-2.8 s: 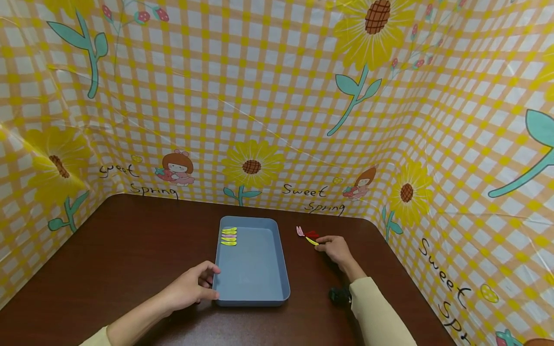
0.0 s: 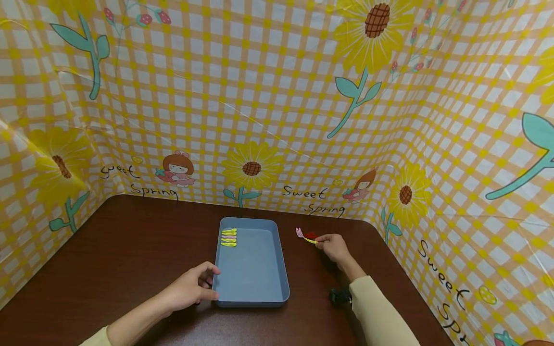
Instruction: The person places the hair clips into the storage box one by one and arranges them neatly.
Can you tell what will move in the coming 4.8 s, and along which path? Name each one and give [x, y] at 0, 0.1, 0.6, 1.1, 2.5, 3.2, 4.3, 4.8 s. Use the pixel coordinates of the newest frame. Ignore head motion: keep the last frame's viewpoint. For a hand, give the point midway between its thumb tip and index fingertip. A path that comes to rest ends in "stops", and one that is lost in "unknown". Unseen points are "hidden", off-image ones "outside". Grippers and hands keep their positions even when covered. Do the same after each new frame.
yellow hair clip: [311, 241] [310, 240] [302, 234] [290, 226] [258, 219] [248, 224] [243, 230] [243, 230]
right hand: [330, 242] [329, 240] [321, 234] [310, 227] [280, 219] [270, 224] [265, 231] [265, 231]

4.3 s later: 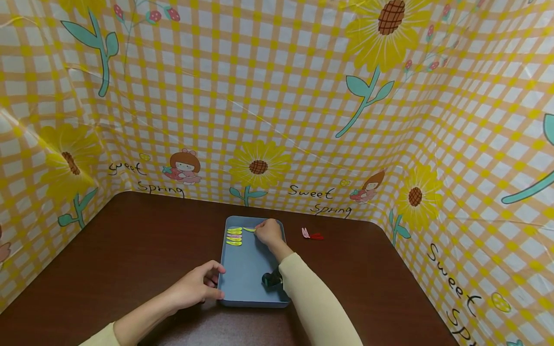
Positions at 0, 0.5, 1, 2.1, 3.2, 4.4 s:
right hand: [271, 231] [271, 231] [271, 231] [271, 231] [292, 222] [322, 224]

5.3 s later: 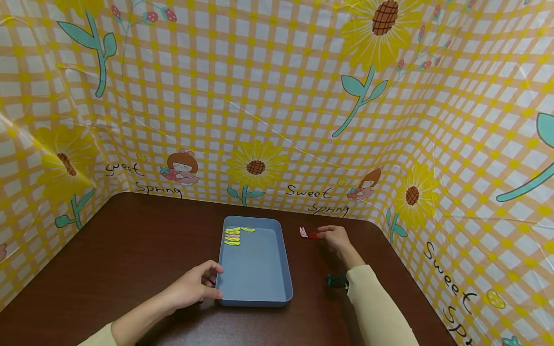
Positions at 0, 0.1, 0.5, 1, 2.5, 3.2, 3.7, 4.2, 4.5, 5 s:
red hair clip: [314, 236] [314, 236] [315, 236] [314, 237] [315, 237] [314, 237] [311, 234] [306, 228] [301, 225] [293, 222]
right hand: [332, 231] [333, 231] [334, 233] [334, 235] [334, 237] [334, 237] [330, 233] [324, 229] [319, 227] [312, 223]

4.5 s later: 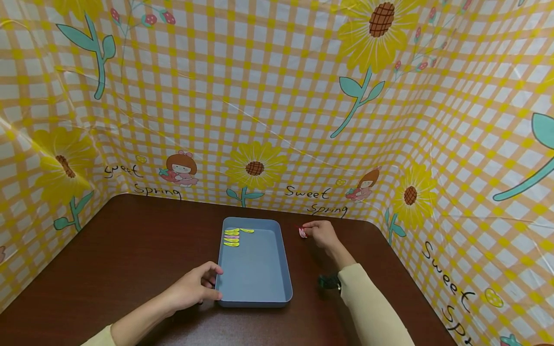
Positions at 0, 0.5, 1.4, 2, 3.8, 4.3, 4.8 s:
red hair clip: [300, 226] [292, 223] [276, 220] [266, 221] [249, 232] stops
right hand: [318, 227] [311, 224] [296, 220] [286, 221] [268, 232] stops

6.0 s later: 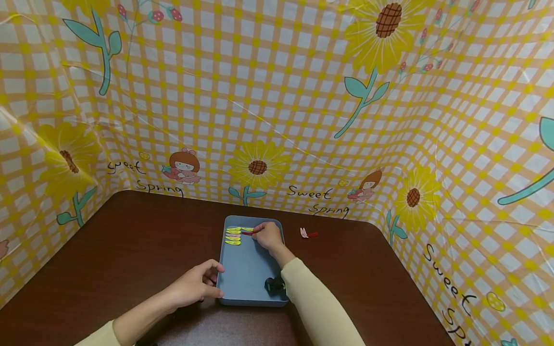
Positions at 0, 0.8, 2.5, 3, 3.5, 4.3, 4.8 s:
right hand: [269, 233] [268, 233] [283, 223] [290, 222] [299, 223] [310, 226] [316, 227]

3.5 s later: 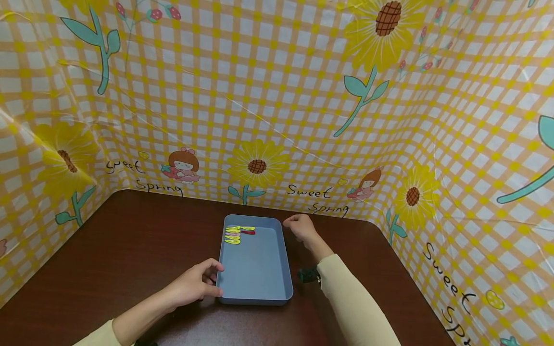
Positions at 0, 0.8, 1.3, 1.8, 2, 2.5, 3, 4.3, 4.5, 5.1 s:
red hair clip: [313, 233] [313, 233] [313, 233] [313, 233] [313, 233] [313, 233] [313, 233] [313, 234] [312, 232] [300, 221]
right hand: [299, 222] [309, 225] [316, 226] [324, 226] [326, 227] [332, 230] [330, 231] [330, 233] [329, 232] [318, 221]

